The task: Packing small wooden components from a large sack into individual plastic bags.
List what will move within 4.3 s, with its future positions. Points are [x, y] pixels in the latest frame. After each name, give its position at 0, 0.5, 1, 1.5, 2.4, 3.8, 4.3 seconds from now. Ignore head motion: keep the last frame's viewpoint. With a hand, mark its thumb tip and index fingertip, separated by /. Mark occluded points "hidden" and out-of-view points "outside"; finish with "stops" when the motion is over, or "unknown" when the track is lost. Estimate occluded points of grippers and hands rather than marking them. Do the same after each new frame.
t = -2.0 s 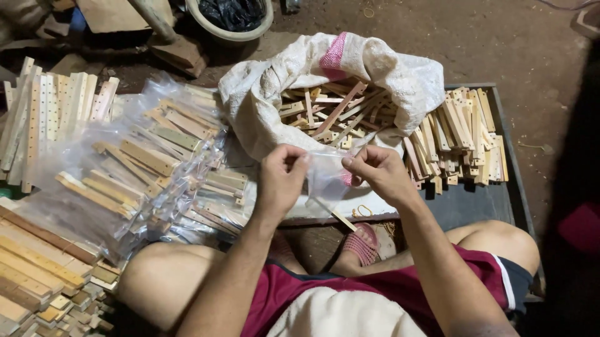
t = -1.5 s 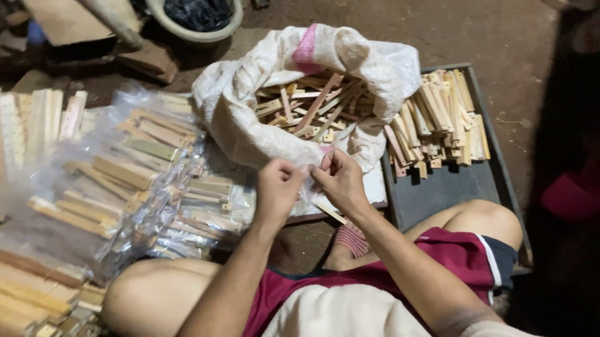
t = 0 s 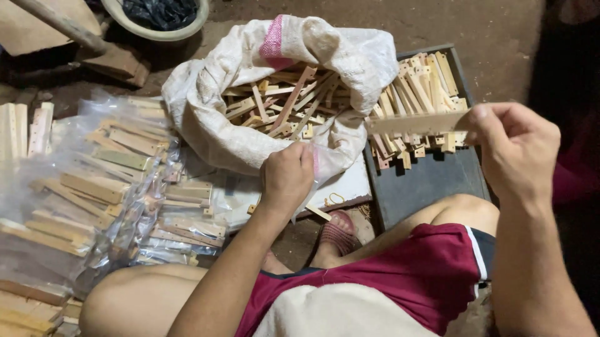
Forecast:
clear plastic bag: [308, 183] [321, 180] [324, 168] [329, 172] [328, 170] [320, 176] [359, 129]
flat tan wooden slat: [422, 123] [339, 155] [332, 167] [325, 177] [327, 171] hidden [323, 156]
left hand: [307, 150]/[303, 163] [309, 150]/[314, 153] [316, 152]/[321, 147] [308, 151]/[316, 148] [315, 150]/[318, 146] [313, 150]/[316, 145] [292, 153]/[295, 122]
right hand: [477, 111]/[473, 113] [357, 137]/[364, 148] [333, 172]/[352, 186] [400, 107]/[403, 110] [433, 108]/[434, 109] [319, 152]/[330, 155] [380, 100]/[362, 87]

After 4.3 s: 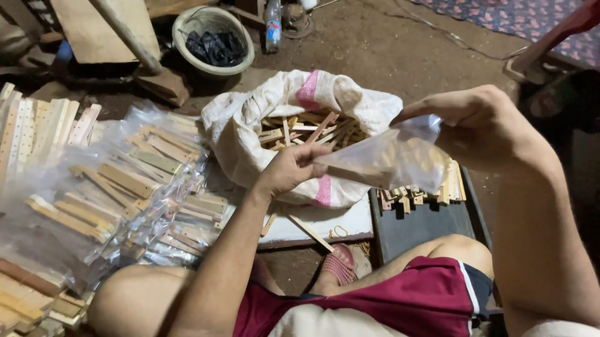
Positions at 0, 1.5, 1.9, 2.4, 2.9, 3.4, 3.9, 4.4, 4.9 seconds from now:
clear plastic bag: [389, 157] [316, 180] [313, 193] [300, 197] [299, 194] [302, 199] [300, 210] [297, 212] [317, 179]
pale wooden stick with block end: hidden hidden hidden hidden hidden [347, 164] [339, 218] hidden hidden
left hand: [326, 171]/[330, 149] [342, 188]/[303, 163] [299, 190]/[301, 187] [286, 189]/[290, 187] [287, 183]/[289, 179] [292, 190]/[293, 180] [334, 217]/[336, 206] [326, 213]/[327, 204] [305, 168]/[312, 164]
right hand: [415, 133]/[404, 121] [315, 158]/[330, 169] [315, 177]/[316, 175] [329, 156]/[327, 166] [326, 152]/[330, 155] [384, 188]/[377, 173] [349, 225]/[348, 219] [328, 223]/[329, 210] [335, 121]/[339, 123]

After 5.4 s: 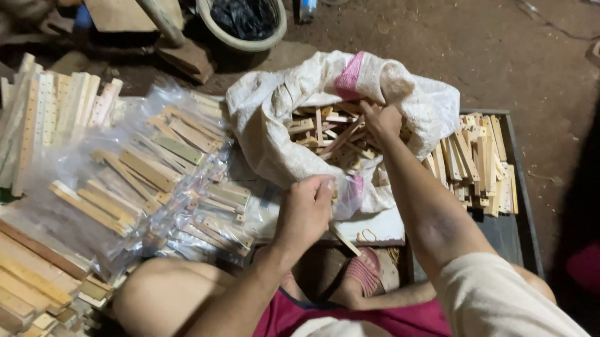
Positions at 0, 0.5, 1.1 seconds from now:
reddish wooden stick: [345, 134] [403, 127] [352, 204]
left hand: [328, 184]/[334, 182] [325, 189]/[332, 180] [340, 200]/[347, 190]
right hand: [358, 104]/[374, 115] [459, 106]/[452, 133] [362, 195]/[361, 204]

